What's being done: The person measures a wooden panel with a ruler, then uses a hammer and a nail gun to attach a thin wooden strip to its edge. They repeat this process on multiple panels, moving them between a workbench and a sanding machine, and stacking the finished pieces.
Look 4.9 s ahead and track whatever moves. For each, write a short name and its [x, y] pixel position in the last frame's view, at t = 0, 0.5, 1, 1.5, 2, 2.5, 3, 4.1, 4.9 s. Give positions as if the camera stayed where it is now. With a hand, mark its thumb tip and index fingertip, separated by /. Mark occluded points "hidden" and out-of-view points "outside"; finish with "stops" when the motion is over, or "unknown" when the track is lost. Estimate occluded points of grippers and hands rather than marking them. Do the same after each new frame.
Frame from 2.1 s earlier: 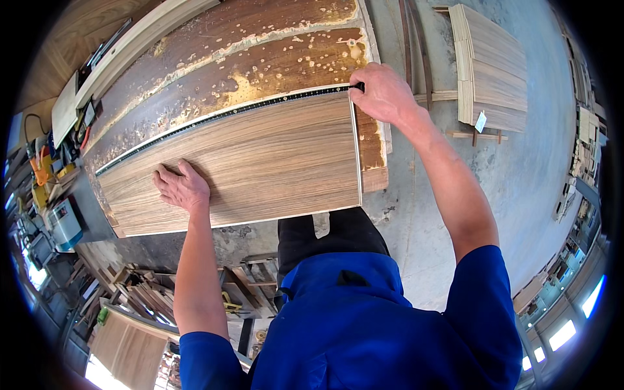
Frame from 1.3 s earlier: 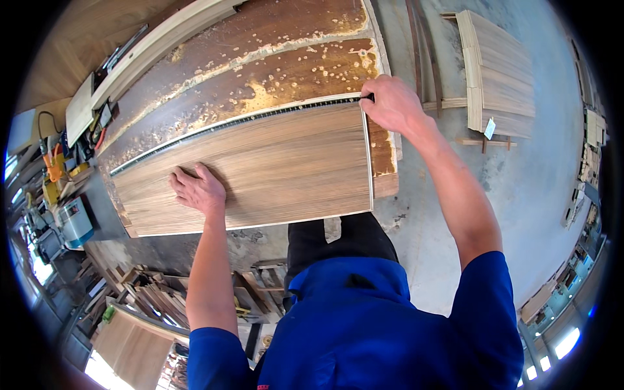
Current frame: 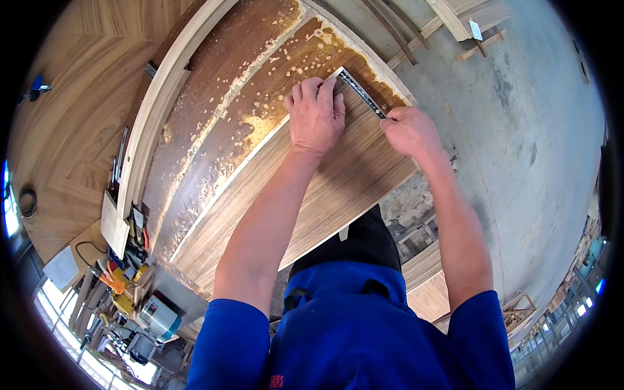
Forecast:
black tape measure: [388, 120] [387, 120] [431, 176] [428, 176] [426, 176] [426, 176] [424, 177] [306, 180] [301, 181]
left hand: [339, 99]/[333, 79] [337, 99]/[331, 75] [333, 96]/[328, 74] [326, 93]/[324, 71] [325, 93]/[325, 70] [324, 93]/[325, 71] [332, 97]/[329, 71] [280, 284]/[271, 288] [186, 313]/[176, 312]
right hand: [390, 122]/[388, 126] [384, 122]/[389, 126] [423, 174]/[422, 173] [418, 173]/[418, 172] [418, 174]/[416, 173] [416, 172]/[416, 175] [414, 173]/[416, 176] [283, 175]/[267, 155] [141, 309]/[135, 303]

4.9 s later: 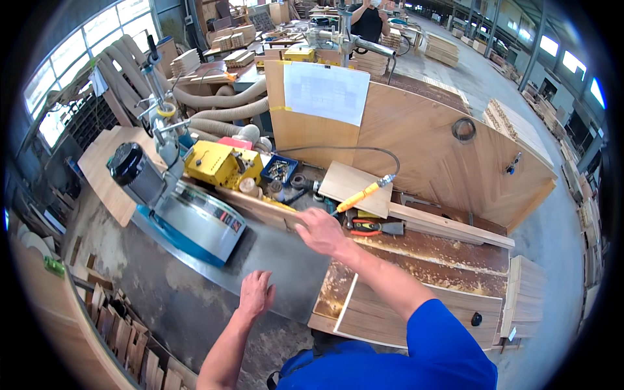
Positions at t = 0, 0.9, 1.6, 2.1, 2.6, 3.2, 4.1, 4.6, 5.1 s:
left hand: [274, 287]/[270, 272] [296, 216]/[297, 209] [296, 213]/[296, 212] [290, 226]/[289, 216] [279, 224]/[277, 218] [276, 229]/[272, 215] stops
right hand: [298, 227]/[299, 216] [264, 164]/[266, 164] [273, 156]/[273, 154] [253, 154]/[252, 138] [232, 175]/[239, 150] [386, 249]/[383, 252] [361, 232]/[363, 220] [363, 227]/[365, 223] [372, 235]/[371, 233]

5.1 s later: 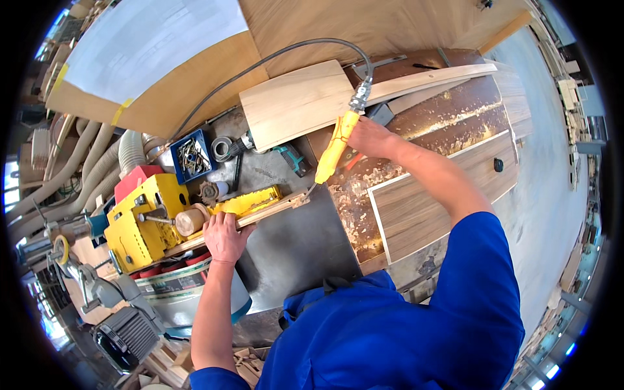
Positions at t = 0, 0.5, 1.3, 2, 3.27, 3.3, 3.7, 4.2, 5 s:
claw hammer with yellow and black handle: hidden hidden [306, 188] [304, 184] [296, 184] [296, 185] [291, 181] [292, 181] [298, 188]
right hand: [352, 141]/[348, 138] [371, 118]/[365, 110] [291, 175]/[292, 175] [290, 178]/[291, 181] [285, 176]/[285, 180] [287, 180]/[287, 184] [280, 167]/[278, 172] [281, 169]/[279, 172] [286, 180]/[282, 182]

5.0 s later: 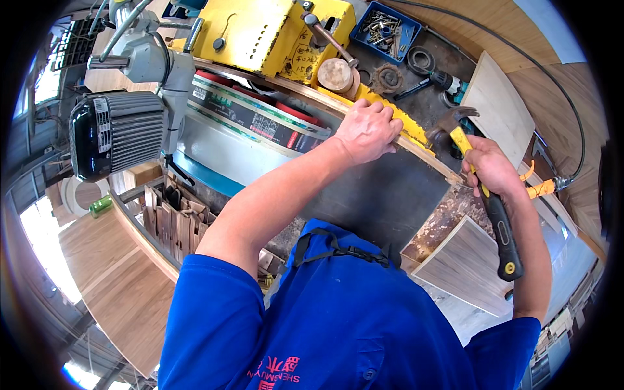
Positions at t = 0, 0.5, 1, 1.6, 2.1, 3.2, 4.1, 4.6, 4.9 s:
claw hammer with yellow and black handle: [483, 183] [485, 166] [453, 55] [491, 81] stops
metal clamp lever: [331, 40] [331, 40] [331, 40] [331, 40] [307, 50] [320, 32] [350, 34] hidden hidden
left hand: [391, 149]/[388, 132] [392, 150]/[388, 132] [389, 151]/[386, 132] [391, 152]/[388, 135] [391, 140]/[392, 120] [389, 151]/[386, 133] [279, 250]/[279, 241] [315, 230]/[309, 231] [374, 244]/[366, 242]
right hand: [467, 158]/[457, 152] [471, 141]/[466, 143] [434, 37]/[426, 41] [472, 33]/[450, 38] [302, 84]/[320, 87] [308, 34]/[344, 29] [348, 8]/[387, 25] [358, 231]/[359, 224] [427, 276]/[424, 271]

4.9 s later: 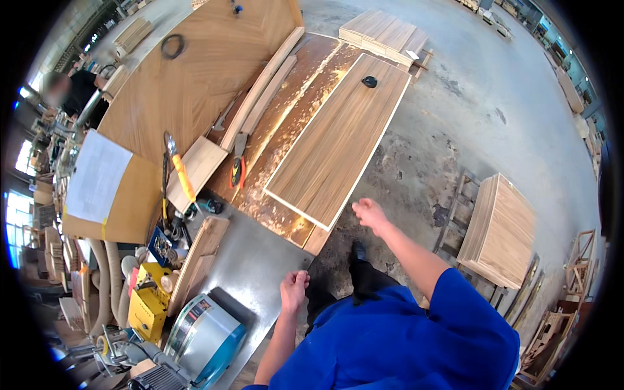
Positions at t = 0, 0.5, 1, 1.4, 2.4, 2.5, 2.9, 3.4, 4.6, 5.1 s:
wood-grain panel with pale edging: [341, 138] [342, 132] [334, 125] [328, 103] [496, 178] [502, 181] [509, 202] [513, 227] [492, 233] [491, 234]
left hand: [302, 270]/[306, 275] [301, 225]/[304, 227] [292, 203]/[296, 201] [288, 191]/[294, 192] [453, 157]/[451, 161] [464, 157]/[462, 162] [468, 151]/[465, 156] [434, 143]/[432, 146] [461, 161]/[454, 161] [457, 158]/[452, 160]
right hand: [354, 203]/[358, 203] [356, 159]/[358, 166] [344, 137]/[342, 135] [338, 118]/[334, 119] [492, 194]/[488, 192] [499, 197]/[496, 195] [520, 206]/[517, 208] [522, 240]/[520, 240] [479, 252]/[480, 255] [484, 221]/[482, 222]

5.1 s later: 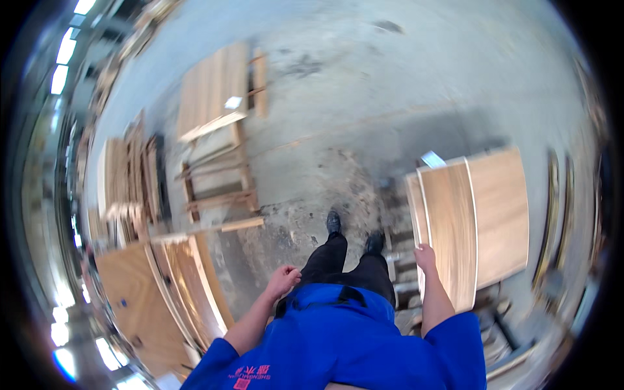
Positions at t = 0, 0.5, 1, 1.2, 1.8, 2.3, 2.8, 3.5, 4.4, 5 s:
wood-grain panel with pale edging: [450, 232] [472, 190] stops
wood-grain panel with pale edging: [216, 90] [216, 90] [216, 90] [216, 90] [216, 90] [217, 90] [218, 90] [188, 81] [156, 166] [129, 213]
left hand: [295, 272]/[295, 272] [260, 251]/[264, 253] [239, 225]/[243, 225] [241, 217]/[245, 217] [226, 133]/[219, 142] [236, 113]/[224, 127] [233, 120]/[227, 131] [193, 91]/[197, 91] [182, 198]/[186, 204] [214, 279]/[218, 263]
right hand: [416, 249]/[419, 245] [384, 187]/[385, 185] [286, 145]/[293, 143] [278, 135]/[284, 132] [256, 132]/[263, 120] [247, 141]/[259, 129] [249, 141]/[264, 130] [259, 124]/[271, 118] [149, 119]/[153, 130] [98, 240]/[99, 252]

